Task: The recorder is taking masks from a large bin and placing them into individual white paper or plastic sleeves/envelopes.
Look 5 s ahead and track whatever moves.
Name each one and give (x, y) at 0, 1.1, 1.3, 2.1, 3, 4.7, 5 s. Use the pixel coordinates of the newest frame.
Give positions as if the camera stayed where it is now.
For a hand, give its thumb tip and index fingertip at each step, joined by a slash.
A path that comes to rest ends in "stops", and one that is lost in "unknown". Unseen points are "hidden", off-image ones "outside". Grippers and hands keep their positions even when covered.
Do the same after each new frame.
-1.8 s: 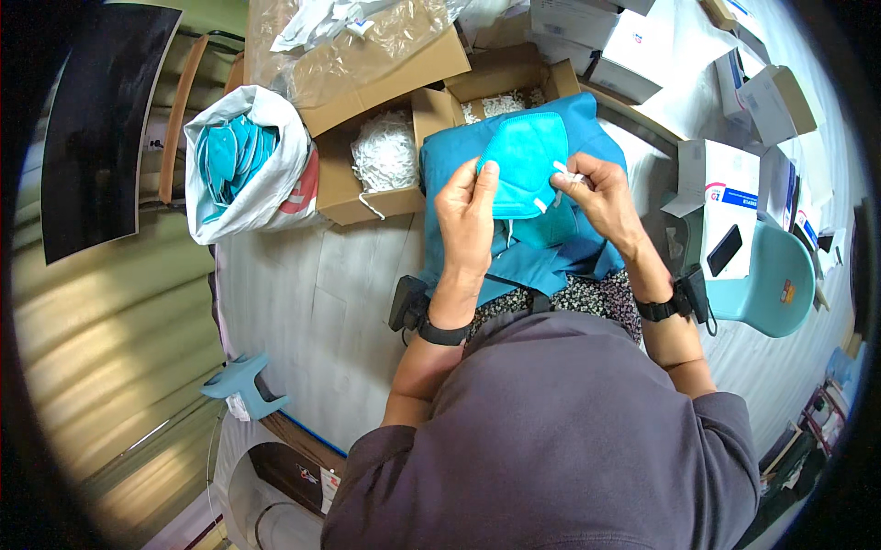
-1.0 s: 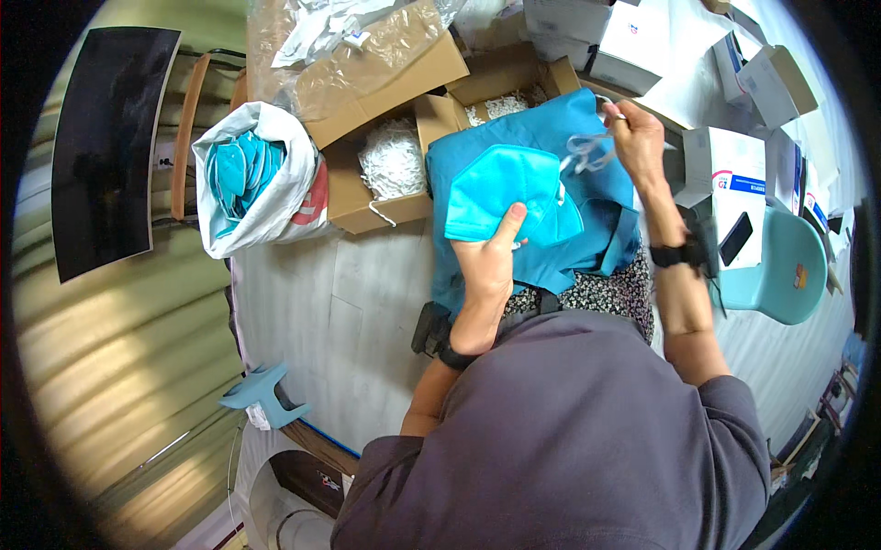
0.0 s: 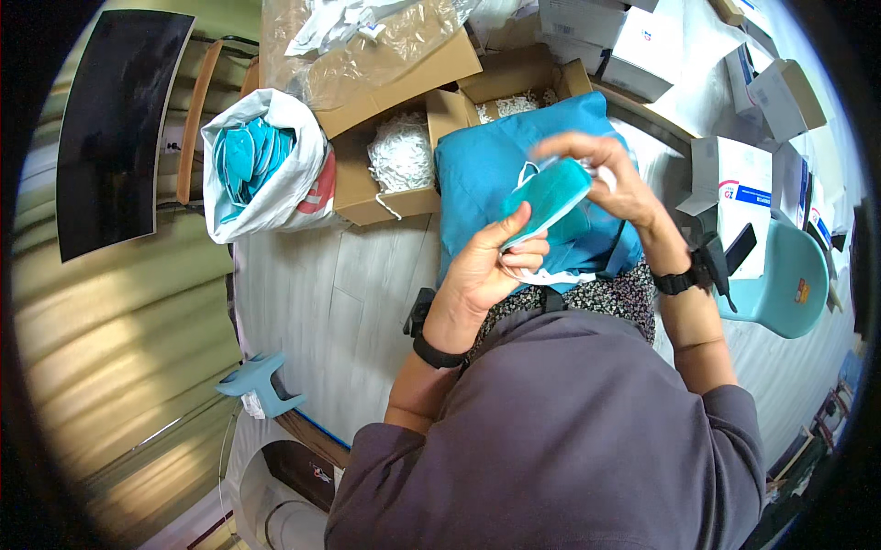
teal folded face mask: (548, 199) (483, 157) (485, 161) (483, 158) (260, 165) (251, 172) (251, 172)
teal folded face mask: (570, 224) (570, 224) (570, 224) (570, 224) (570, 224) (530, 151) (541, 174)
bunch of white elastic ear straps: (595, 175) (546, 195) (544, 201) (537, 207) (603, 168) (579, 175) (569, 194)
left hand: (504, 201)/(540, 210) (508, 186)/(500, 182) (517, 196)/(507, 186) (485, 188)/(486, 186) (281, 192)/(290, 187) (547, 175)/(523, 158) (547, 198)/(531, 204)
right hand: (563, 172)/(557, 154) (523, 203)/(533, 180) (539, 193)/(541, 179) (516, 206)/(509, 197) (631, 117)/(617, 130) (554, 165)/(557, 174) (545, 195)/(554, 192)

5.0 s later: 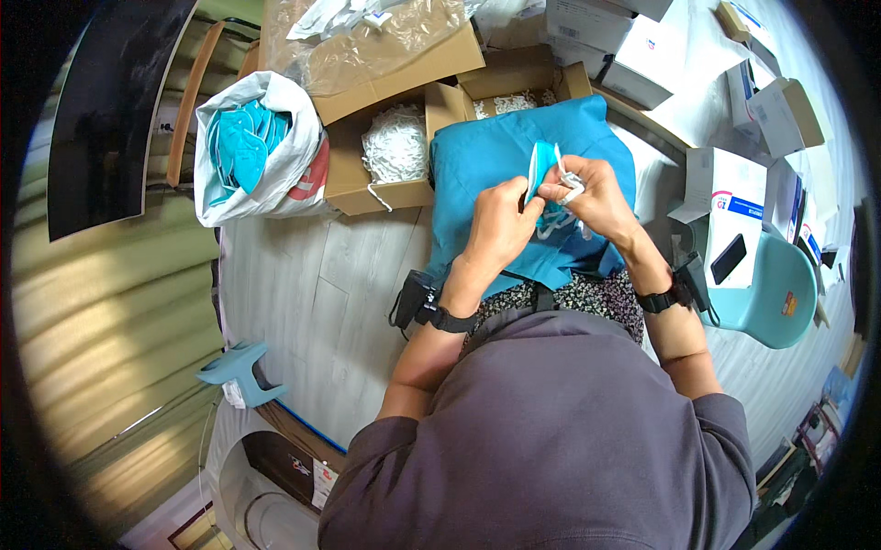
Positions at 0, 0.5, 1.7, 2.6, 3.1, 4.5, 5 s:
teal folded face mask: (542, 170) (509, 153) (506, 158) (504, 176) (396, 168) (247, 160) (247, 160)
bunch of white elastic ear straps: (566, 194) (542, 195) (560, 178) (539, 208) (575, 167) (430, 137) hidden
left hand: (543, 197)/(526, 201) (519, 177)/(512, 181) (502, 182)/(502, 194) (499, 203)/(483, 200) (386, 196)/(387, 192) (425, 136)/(426, 133) (491, 173)/(463, 140)
right hand: (542, 193)/(551, 190) (530, 195)/(536, 177) (532, 177)/(542, 153) (527, 202)/(534, 205) (589, 141)/(603, 154) (493, 163)/(476, 150) (617, 73)/(605, 71)

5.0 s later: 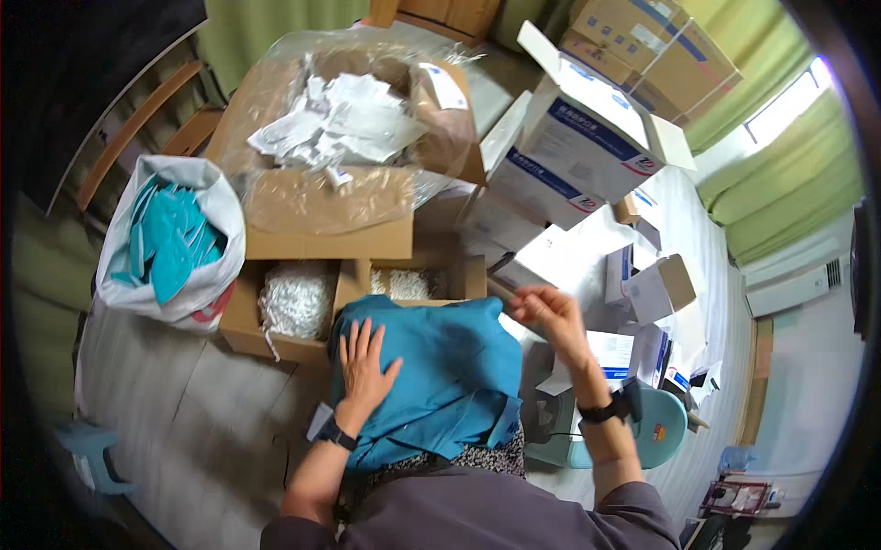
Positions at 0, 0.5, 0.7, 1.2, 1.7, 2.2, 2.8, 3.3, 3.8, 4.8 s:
stack of white mask sleeves: hidden hidden hidden (598, 90) (598, 88) (593, 81) (594, 83) (599, 77) (600, 82) (423, 398)
right hand: (530, 298)/(519, 292) (611, 95)/(619, 106) (585, 95)/(603, 106) (591, 111)/(601, 107) (596, 98)/(605, 96) (594, 88)/(595, 91) (591, 91)/(604, 97) (598, 81)/(607, 81) (605, 81)/(612, 87) (491, 395)/(489, 365)

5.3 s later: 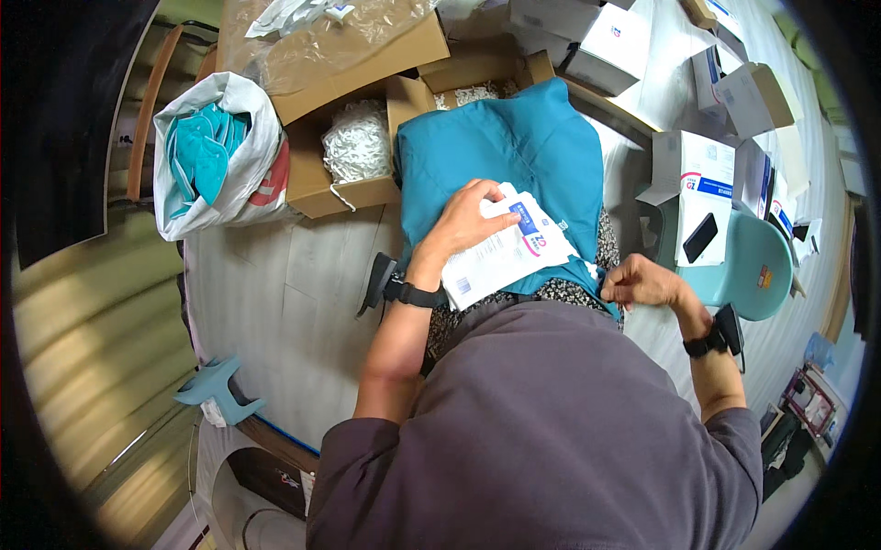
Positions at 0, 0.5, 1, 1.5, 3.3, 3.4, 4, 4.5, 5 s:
stack of white mask sleeves: (507, 249) (502, 246) (507, 252) (505, 253) (507, 239) (506, 239) (504, 227) (497, 242) (506, 253)
left hand: (515, 222)/(500, 198) (508, 217)/(497, 193) (515, 227)/(511, 204) (526, 230)/(513, 212) (518, 193)/(510, 194) (520, 195)/(513, 197) (501, 237)/(489, 245) (496, 184)/(488, 179) (507, 196)/(501, 193)
right hand: (605, 297)/(610, 303) (605, 231)/(606, 223) (542, 218)/(543, 195) (530, 218)/(545, 218) (515, 177)/(526, 186) (515, 175)/(527, 185) (524, 163)/(532, 170) (517, 175)/(529, 171) (506, 176)/(519, 182)

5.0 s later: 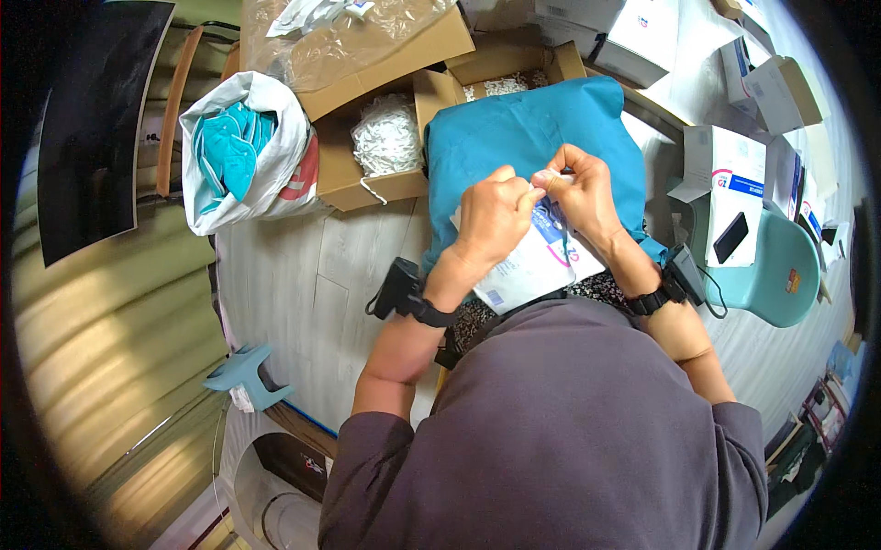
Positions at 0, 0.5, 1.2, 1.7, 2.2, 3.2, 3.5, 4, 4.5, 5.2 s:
stack of white mask sleeves: (534, 252) (574, 242) (536, 219) (528, 209) (561, 178) (672, 127) (680, 123) (657, 117) (637, 110) (585, 33)
teal folded face mask: hidden hidden hidden hidden hidden (518, 191) (467, 215) stops
teal folded face mask: hidden hidden hidden hidden hidden (698, 145) (701, 150) (660, 161) (637, 158) (536, 174)
left hand: (535, 194)/(530, 191) (533, 194)/(538, 203) (518, 172)/(511, 183) (508, 189)/(515, 174) (463, 136)/(511, 136) (531, 174)/(525, 170) (521, 169)/(508, 152) (594, 209)/(598, 196) (585, 187)/(578, 169) (514, 177)/(513, 172)
right hand: (535, 174)/(548, 180) (570, 147)/(579, 160) (543, 264)/(549, 221) (547, 252)/(536, 214) (658, 202)/(640, 171) (729, 164)/(718, 151) (735, 166)/(722, 145) (705, 165)/(691, 159) (683, 166)/(672, 171) (640, 36)/(644, 60)

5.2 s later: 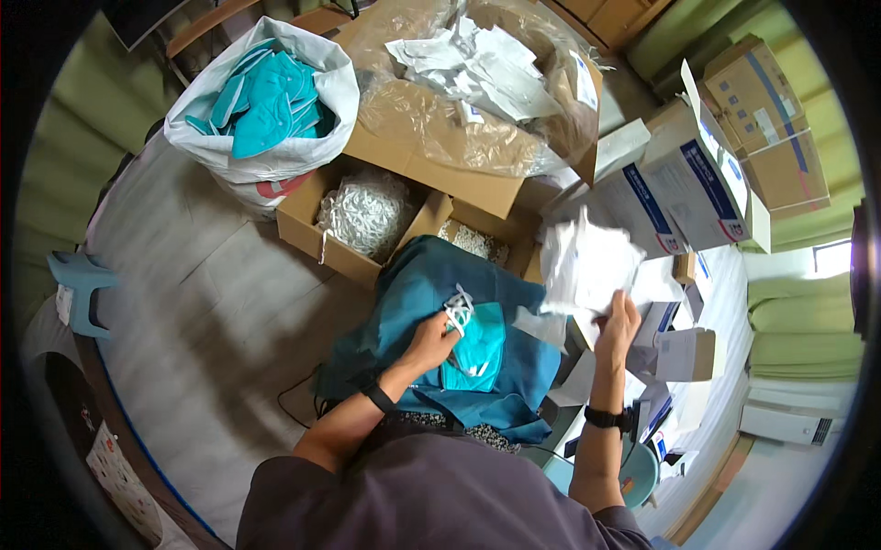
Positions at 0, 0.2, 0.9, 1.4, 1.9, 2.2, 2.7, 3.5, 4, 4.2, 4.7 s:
stack of white mask sleeves: (588, 267) (582, 122) hidden hidden hidden hidden hidden hidden hidden hidden hidden
teal folded face mask: (475, 337) (477, 333) (506, 314) (541, 331) (563, 326) (565, 324) (554, 354) (537, 375) (544, 389) (548, 391) (517, 436)
left hand: (457, 329)/(458, 324) (455, 330)/(457, 323) (436, 311)/(443, 307) (502, 340)/(507, 300) (524, 345)/(519, 333) (528, 360)/(520, 351) (508, 325)/(510, 356) (509, 406)/(497, 424) (498, 405)/(480, 423) (500, 402)/(480, 418) (494, 400)/(483, 413)
right hand: (621, 292)/(611, 309) (624, 164)/(603, 160) (514, 331)/(516, 331) (558, 341)/(565, 336) (582, 333)/(580, 333) (587, 329)/(582, 330) (559, 351)/(558, 355) (543, 392)/(557, 405) (597, 375)/(600, 392) (603, 375)/(605, 393) (572, 391)/(574, 400)

